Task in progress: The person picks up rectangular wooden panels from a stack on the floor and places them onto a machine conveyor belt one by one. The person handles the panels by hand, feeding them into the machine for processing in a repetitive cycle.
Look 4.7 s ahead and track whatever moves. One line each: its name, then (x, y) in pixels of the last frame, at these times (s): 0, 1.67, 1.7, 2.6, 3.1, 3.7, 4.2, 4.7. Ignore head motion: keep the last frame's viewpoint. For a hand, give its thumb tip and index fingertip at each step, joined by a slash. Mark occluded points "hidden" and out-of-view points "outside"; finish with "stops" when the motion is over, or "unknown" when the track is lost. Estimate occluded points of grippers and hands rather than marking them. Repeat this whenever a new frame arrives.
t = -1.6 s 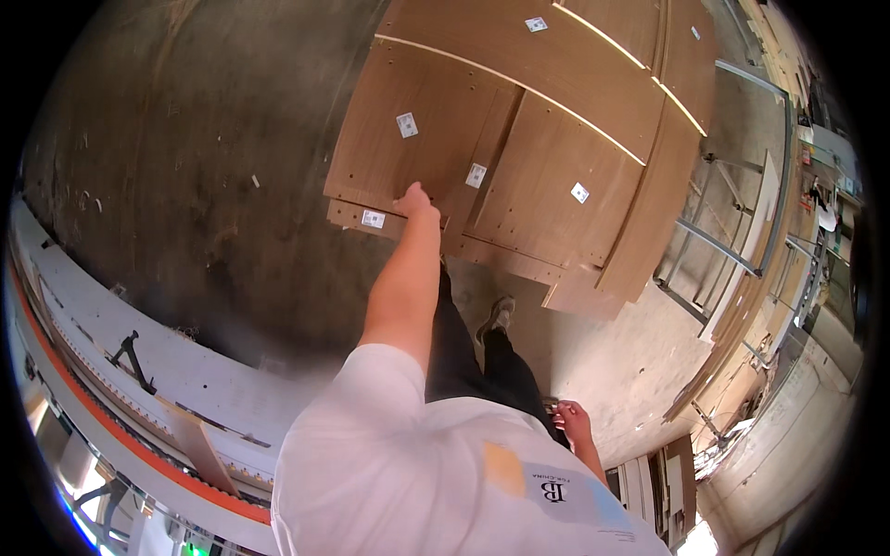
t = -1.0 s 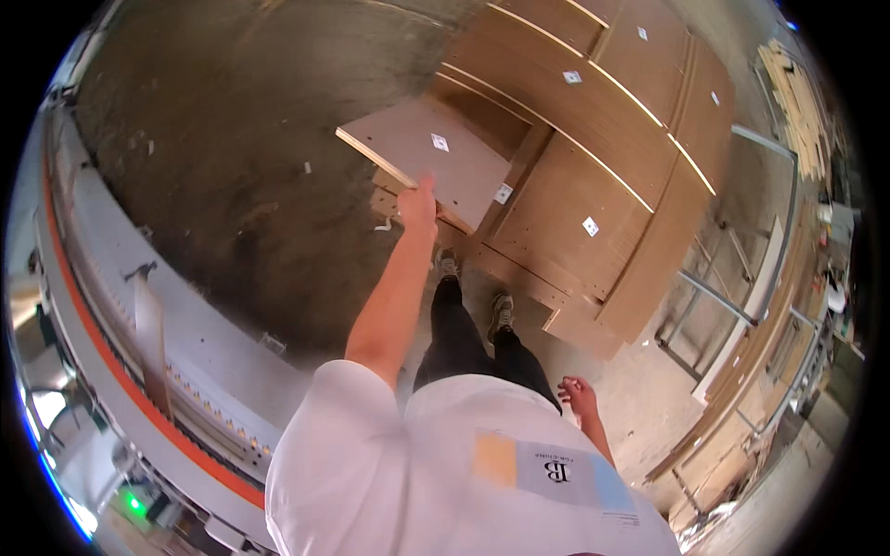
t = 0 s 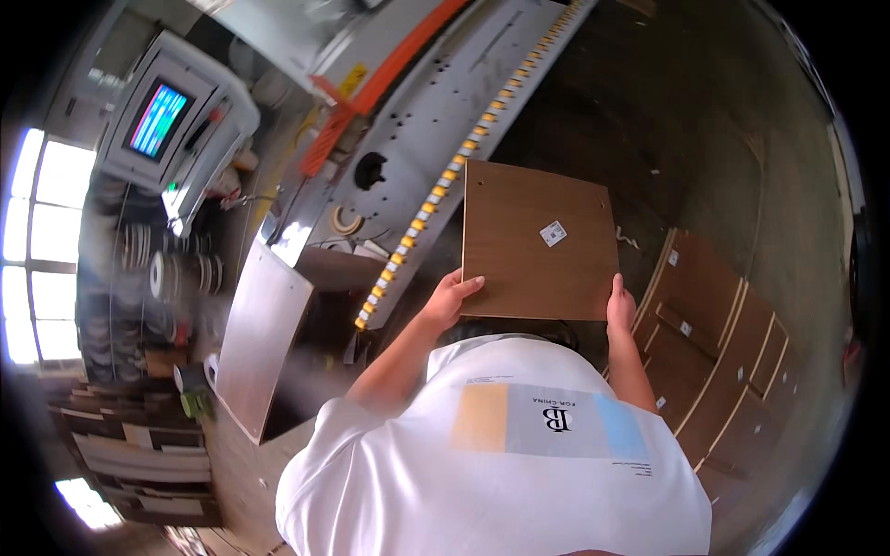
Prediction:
square brown wooden panel: (540, 242) (386, 159) (387, 157) (537, 122) hidden hidden hidden hidden
left hand: (481, 277)/(491, 270) (358, 201)/(374, 197) (357, 199)/(374, 192) (645, 289)/(641, 292) (700, 355)/(697, 357) (707, 358)/(704, 356) (717, 363)/(714, 360) (706, 349)/(700, 350)
right hand: (618, 274)/(610, 291) (546, 367)/(549, 371) (546, 366)/(549, 370) (557, 433)/(554, 428) (516, 413)/(509, 408) (530, 402)/(523, 394) (529, 402)/(522, 392) (522, 402)/(515, 392)

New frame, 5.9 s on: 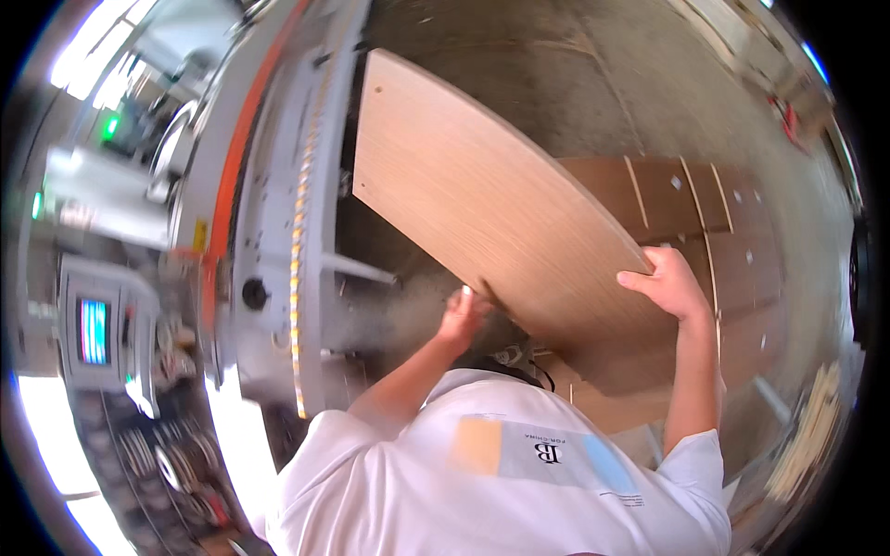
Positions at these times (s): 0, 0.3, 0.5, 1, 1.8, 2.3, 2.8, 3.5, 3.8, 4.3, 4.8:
large rectangular wooden panel: (521, 229) (432, 273) (382, 304) (362, 330) (331, 315) (342, 266) (445, 125) stops
left hand: (468, 288)/(478, 291) (424, 345)/(446, 330) (406, 377)/(419, 359) (362, 399)/(372, 381) (340, 374)/(355, 373) (329, 325)/(343, 328) (378, 298)/(387, 301) (537, 280)/(537, 270) (565, 252)/(571, 236) (566, 267)/(574, 252) (575, 265)/(580, 249)
right hand: (623, 280)/(629, 269) (524, 250)/(534, 240) (445, 250)/(459, 238) (546, 310)/(573, 299) (472, 326)/(484, 324) (465, 268)/(465, 272) (538, 374)/(541, 378) (507, 412)/(501, 416) (509, 389)/(503, 391) (533, 348)/(527, 348) (505, 372)/(499, 372)

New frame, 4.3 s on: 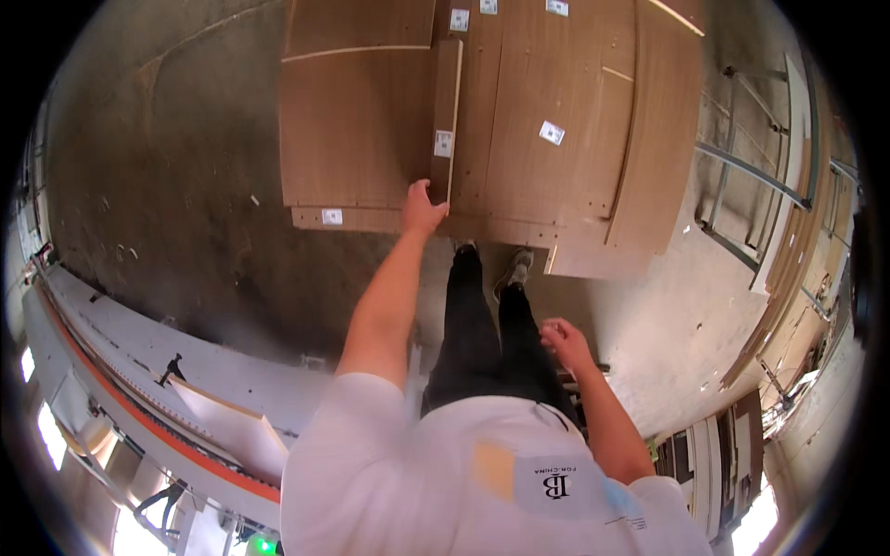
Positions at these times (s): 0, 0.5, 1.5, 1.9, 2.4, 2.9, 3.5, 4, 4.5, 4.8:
short wooden strip: (445, 122) (444, 108) (449, 221) (628, 249) (776, 370) (781, 313) (770, 268) (782, 270) (791, 245) (776, 235)
medium-length wooden strip: (459, 28) (457, 20) (466, 123) (691, 101) (829, 296) (809, 316) (815, 241) (808, 214) stops
left hand: (445, 204)/(424, 180) (445, 187)/(421, 169) (442, 296)/(416, 264) (565, 325)/(558, 297) (719, 395)/(723, 381) (739, 340)/(742, 321) (742, 300)/(738, 286) (762, 306)/(758, 292) (774, 272)/(770, 255) (766, 244)/(754, 234)
right hand: (547, 328)/(543, 326) (558, 347)/(555, 346) (582, 365)/(579, 361) (634, 365)/(632, 354) (724, 378)/(719, 366) (740, 367)/(740, 367) (773, 302)/(775, 298) (772, 274)/(775, 271) (768, 284)/(767, 278) (766, 282)/(763, 274)

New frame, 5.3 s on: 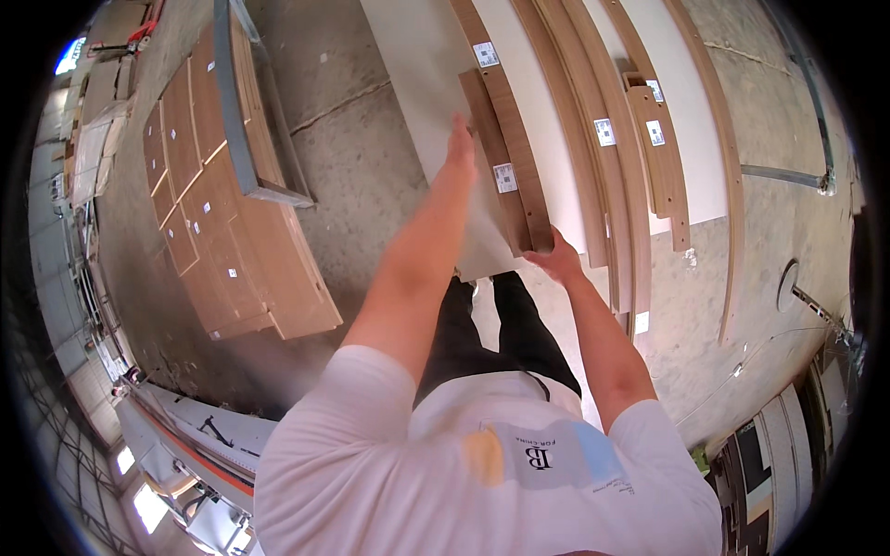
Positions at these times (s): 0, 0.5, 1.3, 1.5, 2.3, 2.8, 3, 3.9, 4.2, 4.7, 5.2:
long narrow drilled wooden strip: (242, 328) (242, 328) (242, 328) (242, 328) (242, 328) (239, 328) (236, 329) (206, 365) (339, 369) (661, 305) (713, 153)
left hand: (459, 113)/(477, 122) (497, 272)/(498, 273) (291, 374)/(299, 352) (279, 411)/(268, 392) (294, 362)/(297, 361) (272, 307)/(281, 320) (273, 315)/(282, 319) (334, 387)/(339, 379) (389, 373)/(392, 355) (365, 286)/(365, 286) (436, 336)/(434, 330)
right hand: (526, 257)/(553, 225) (536, 259)/(557, 230) (303, 350)/(303, 345) (277, 379)/(282, 384) (295, 352)/(305, 354) (310, 374)/(320, 375) (298, 376)/(307, 377) (345, 399)/(350, 382) (435, 411)/(470, 397) (594, 379)/(628, 374) (685, 251)/(703, 238)

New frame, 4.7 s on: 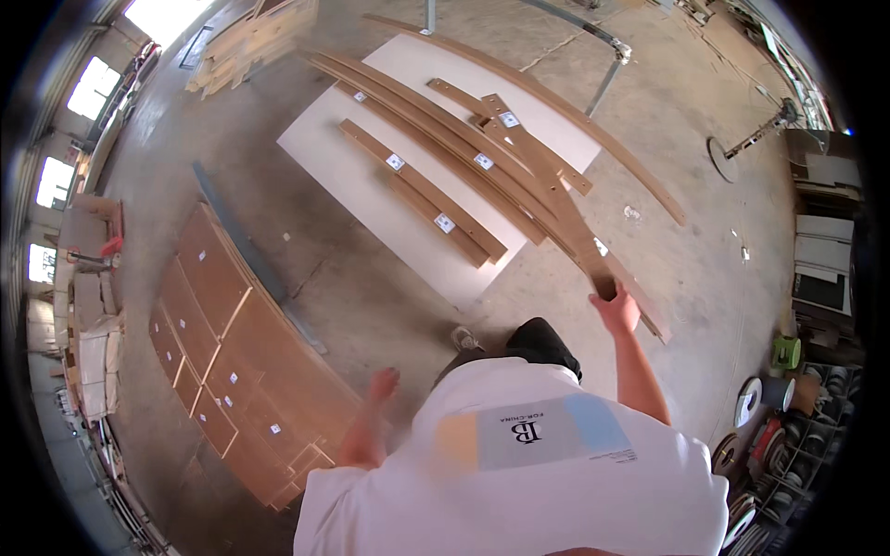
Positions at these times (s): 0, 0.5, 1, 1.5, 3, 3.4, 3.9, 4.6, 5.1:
long narrow drilled wooden strip: (553, 188) (537, 115) (519, 119) (504, 119) hidden hidden hidden hidden hidden
wide drilled wooden slat: (269, 440) (269, 440) (269, 440) (269, 440) (269, 440) (269, 440) (269, 440) (276, 475) (294, 495)
left hand: (394, 372)/(395, 374) (466, 367)/(464, 368) (494, 340)/(491, 341) (512, 355)/(509, 359) (457, 496)/(457, 491) (358, 501)/(361, 499) (295, 458)/(283, 459) (320, 511)/(328, 499) (326, 515)/(337, 516)
right hand: (594, 299)/(617, 280) (588, 187)/(595, 171) (582, 202)/(587, 182) (581, 201)/(586, 181) (418, 391)/(426, 384) (393, 414)/(403, 409) (427, 477)/(442, 472) (397, 462)/(408, 458) (338, 455)/(344, 450)

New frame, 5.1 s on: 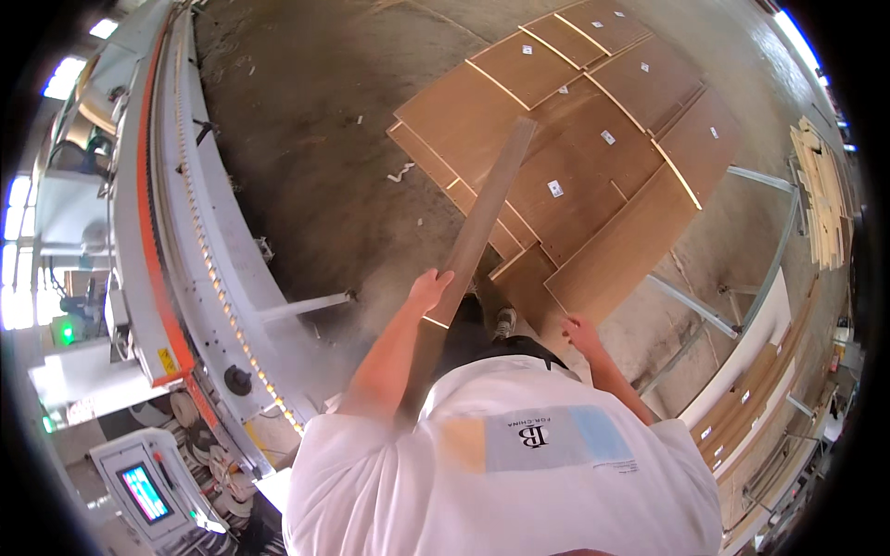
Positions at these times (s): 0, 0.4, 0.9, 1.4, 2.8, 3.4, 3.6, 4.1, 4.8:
wide drilled wooden slat: (480, 222) (442, 274) (430, 276) (375, 358) (323, 392) (294, 441) (292, 455) (261, 474) (250, 469)
left hand: (450, 273)/(438, 279) (420, 336)/(408, 340) (394, 391)/(374, 375) (342, 414)/(305, 383) (319, 438)/(286, 427) (310, 451)/(293, 450) (307, 469)/(290, 469) (299, 478)/(284, 479) (258, 448)/(252, 446)
right hand: (562, 322)/(561, 323) (500, 277)/(501, 273) (426, 297)/(429, 285) (384, 390)/(384, 374) (364, 365)/(351, 352) (333, 412)/(295, 400) (338, 350)/(304, 333) (399, 353)/(401, 334) (434, 368)/(442, 351)

